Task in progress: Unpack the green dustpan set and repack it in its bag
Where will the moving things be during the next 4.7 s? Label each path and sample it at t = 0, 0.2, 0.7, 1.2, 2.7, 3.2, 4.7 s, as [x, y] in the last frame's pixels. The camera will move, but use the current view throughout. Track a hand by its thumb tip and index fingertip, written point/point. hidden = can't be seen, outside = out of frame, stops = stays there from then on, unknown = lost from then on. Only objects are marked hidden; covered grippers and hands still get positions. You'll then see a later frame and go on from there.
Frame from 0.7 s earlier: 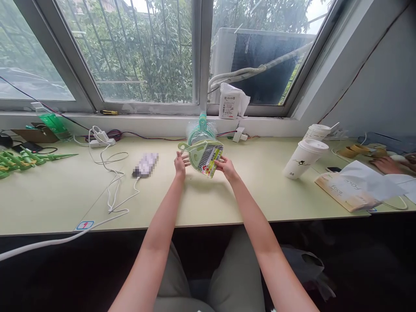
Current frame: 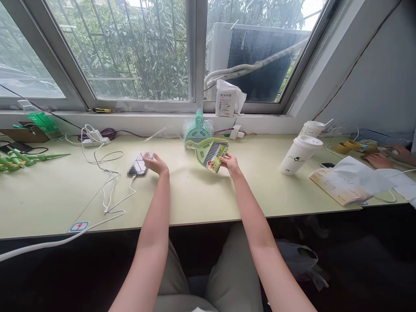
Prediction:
light green dustpan: [212, 153] [218, 151] [208, 156] [207, 163] [203, 169] [203, 169] [217, 169]
small green brush with grey bristles: [212, 153] [218, 151] [208, 155] [205, 164] [241, 172] [241, 171] [218, 168]
colorful printed label card: [218, 158] [222, 157] [214, 160] [265, 168] stops
clear plastic bag: [153, 146] [162, 157] [165, 160] stops
left hand: [156, 154]/[151, 152] [157, 153]/[134, 154] [200, 156]/[200, 155] [196, 155]/[198, 160] [190, 161]/[192, 163] [189, 158]/[189, 161] [202, 169]/[206, 172]
right hand: [218, 158]/[220, 154] [224, 157]/[226, 154] [217, 157]/[217, 156] [252, 158]/[243, 155] [233, 159]/[236, 162] [233, 166]/[235, 165] [212, 168]/[212, 167]

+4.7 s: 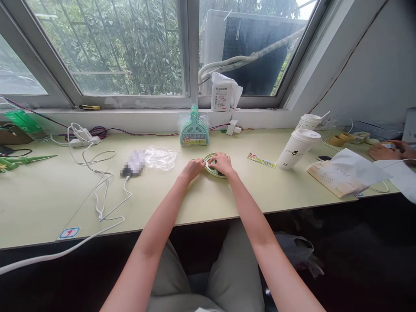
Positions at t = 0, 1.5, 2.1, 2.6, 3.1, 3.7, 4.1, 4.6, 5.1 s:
light green dustpan: [214, 166] [190, 154] [196, 153] [197, 150] [198, 148] [199, 148] [202, 150] [205, 151] [201, 158]
small green brush with grey bristles: [216, 165] [191, 155] [197, 155] [197, 151] [200, 149] [200, 149] [204, 150] [207, 151] [202, 156]
colorful printed label card: [261, 160] [224, 161] [207, 151] [201, 156] [204, 152] [205, 152] [207, 153] [210, 152] [206, 156]
left hand: [199, 167]/[203, 169] [187, 154]/[184, 150] [194, 154]/[193, 151] [196, 162]/[193, 152] [200, 159]/[196, 148] [198, 159]/[195, 147] [197, 157]/[191, 147] [175, 158]/[176, 152] [171, 165]/[174, 162]
right hand: [209, 165]/[209, 165] [220, 155]/[222, 156] [210, 150]/[210, 145] [198, 161]/[200, 150] [205, 155]/[205, 151] [206, 156]/[207, 152] [210, 156]/[211, 153] [212, 156]/[214, 153] [208, 161]/[209, 156]

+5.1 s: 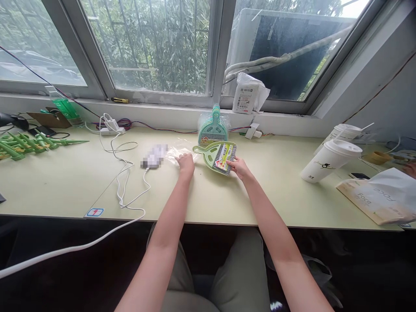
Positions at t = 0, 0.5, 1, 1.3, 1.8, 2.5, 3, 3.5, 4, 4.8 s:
light green dustpan: [218, 158] [217, 161] [212, 157] [218, 149] [225, 143] [226, 141] [227, 140] [224, 141] [213, 148] [218, 151]
small green brush with grey bristles: [220, 156] [218, 160] [213, 157] [220, 150] [227, 145] [228, 143] [229, 142] [225, 143] [214, 149] [219, 153]
colorful printed label card: [225, 157] [223, 160] [216, 158] [223, 151] [230, 149] [231, 147] [231, 147] [228, 149] [215, 155] [220, 160]
clear plastic bag: [177, 155] [180, 155] [190, 146] [208, 138] [222, 137] [225, 137] [227, 138] [225, 140] [214, 148] [219, 151]
left hand: [188, 161]/[191, 159] [186, 157]/[190, 157] [197, 150]/[199, 148] [207, 144]/[196, 134] [216, 147]/[218, 147] [224, 151]/[222, 145] [221, 148]/[222, 142] [220, 153]/[217, 148] [207, 153]/[209, 151] [215, 153]/[213, 148]
right hand: [226, 161]/[227, 157] [225, 164]/[225, 158] [217, 161]/[219, 156] [221, 155]/[223, 153] [228, 153]/[229, 152] [228, 152]/[229, 150] [229, 151]/[231, 148] [226, 150]/[226, 152] [232, 154]/[229, 150] [232, 155]/[233, 153]

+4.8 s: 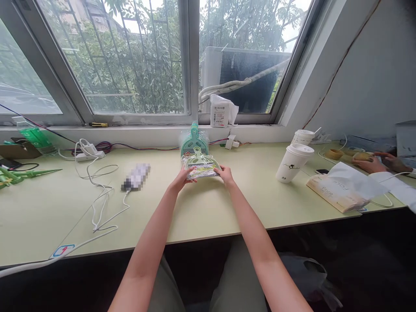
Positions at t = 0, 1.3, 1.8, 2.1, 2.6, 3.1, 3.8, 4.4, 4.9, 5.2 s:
light green dustpan: [200, 166] [192, 152] [194, 149] [194, 149] [194, 150] [194, 150] [194, 150] [194, 150] [192, 152] [194, 158]
small green brush with grey bristles: [200, 167] [192, 153] [194, 151] [194, 151] [194, 151] [194, 151] [194, 151] [194, 151] [192, 153] [193, 158]
colorful printed label card: [202, 173] [192, 158] [194, 155] [194, 155] [194, 155] [194, 155] [194, 155] [194, 155] [193, 158] [195, 164]
clear plastic bag: [200, 166] [192, 151] [194, 149] [194, 149] [194, 149] [194, 149] [194, 149] [194, 149] [192, 151] [194, 157]
left hand: [196, 168]/[194, 163] [180, 159]/[178, 155] [184, 156]/[182, 151] [184, 157]/[180, 152] [172, 150]/[169, 150] [176, 162]/[176, 159] [182, 172]/[181, 170] [179, 171]/[180, 168] [178, 171]/[179, 167] [176, 168]/[175, 164]
right hand: [213, 168]/[214, 166] [204, 157]/[204, 155] [205, 154]/[206, 150] [205, 152]/[208, 149] [211, 149]/[211, 151] [216, 159]/[216, 158] [213, 169]/[212, 167] [206, 153]/[209, 148] [204, 156]/[205, 157] [206, 158]/[206, 159]

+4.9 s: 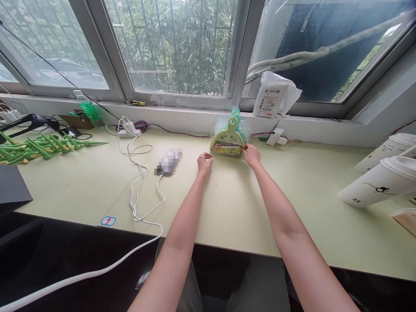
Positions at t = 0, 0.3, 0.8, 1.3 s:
light green dustpan: [228, 142] [229, 149] [235, 167] [233, 167]
small green brush with grey bristles: [228, 143] [229, 150] [236, 168] [234, 168]
colorful printed label card: [227, 149] [229, 157] [237, 174] [235, 174]
clear plastic bag: [228, 141] [229, 149] [236, 167] [233, 167]
left hand: [211, 161]/[212, 158] [208, 158]/[208, 154] [228, 162]/[226, 159] [229, 161]/[225, 156]
right hand: [241, 149]/[243, 151] [246, 153]/[245, 154] [255, 166]/[253, 167] [245, 173]/[245, 173]

